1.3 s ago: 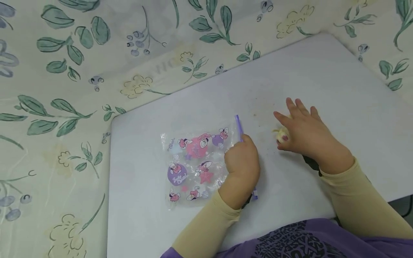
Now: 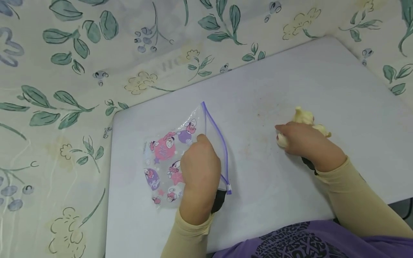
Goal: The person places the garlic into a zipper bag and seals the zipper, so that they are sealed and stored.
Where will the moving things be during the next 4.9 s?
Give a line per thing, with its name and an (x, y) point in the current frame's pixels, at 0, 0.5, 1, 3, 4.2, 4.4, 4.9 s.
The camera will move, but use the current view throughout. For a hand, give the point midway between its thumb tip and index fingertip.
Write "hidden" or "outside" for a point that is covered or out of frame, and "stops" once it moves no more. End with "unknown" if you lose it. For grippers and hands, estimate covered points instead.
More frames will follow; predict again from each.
clear cartoon-printed zipper bag with purple seal: (185, 159) (197, 155) (200, 155) (204, 151) (208, 142) (207, 144) (205, 146)
garlic bulb: (283, 140) (255, 142) (241, 154) hidden hidden hidden hidden
left hand: (193, 148) (209, 151) (215, 151) (218, 139) (206, 124) (204, 123) (202, 124)
right hand: (270, 138) (237, 142) (224, 154) (206, 161) (300, 121) stops

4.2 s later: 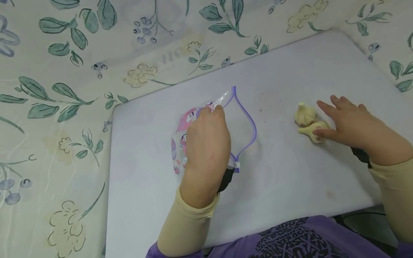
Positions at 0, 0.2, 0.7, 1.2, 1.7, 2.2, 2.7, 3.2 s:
garlic bulb: (316, 131) (317, 125) (316, 125) (318, 124) (319, 129) (290, 131) (252, 134) (235, 140)
right hand: (302, 117) (300, 119) (300, 119) (303, 121) (303, 129) (273, 130) (236, 133) (217, 141)

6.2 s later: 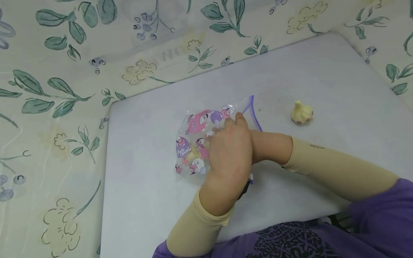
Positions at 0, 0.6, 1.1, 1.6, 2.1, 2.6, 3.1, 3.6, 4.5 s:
garlic bulb: (301, 113) (301, 113) (301, 113) (301, 113) (300, 114) (292, 116) (286, 120) (282, 122) (260, 146)
right hand: (212, 160) (231, 151) (257, 122) (281, 118) (282, 118) (274, 119) (269, 123) (261, 126) (239, 154)

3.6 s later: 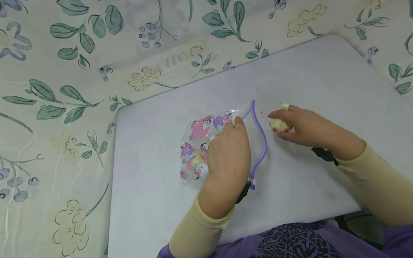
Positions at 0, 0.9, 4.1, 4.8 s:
garlic bulb: (281, 123) (259, 145) (196, 137) (196, 137)
right hand: (262, 127) (241, 154) unknown

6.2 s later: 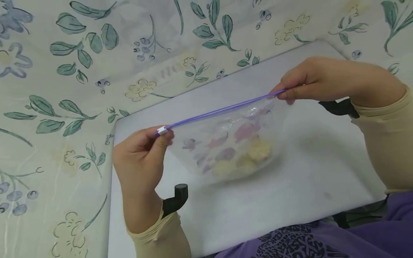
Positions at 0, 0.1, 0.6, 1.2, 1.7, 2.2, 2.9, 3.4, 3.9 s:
clear cartoon-printed zipper bag with purple seal: (229, 142) (229, 139) (220, 132) (216, 134) (218, 132) (221, 132) (191, 127) (194, 126) (252, 131)
garlic bulb: (223, 169) (225, 169) (223, 158) (218, 160) (217, 157) (218, 158) (191, 153) (197, 159) (230, 161)
garlic bulb: (245, 165) (247, 165) (241, 148) (236, 148) (234, 147) (234, 148) (207, 146) (208, 147) (230, 147)
garlic bulb: (259, 150) (262, 151) (248, 134) (241, 132) (241, 133) (242, 133) (221, 136) (216, 131) (224, 137)
left hand: (162, 131) (162, 124) (172, 113) (164, 115) (166, 116) (168, 118) (123, 127) (154, 124) (283, 143)
right hand: (266, 98) (265, 95) (208, 100) (161, 117) (169, 113) (177, 114) (229, 85) (218, 67) (250, 78)

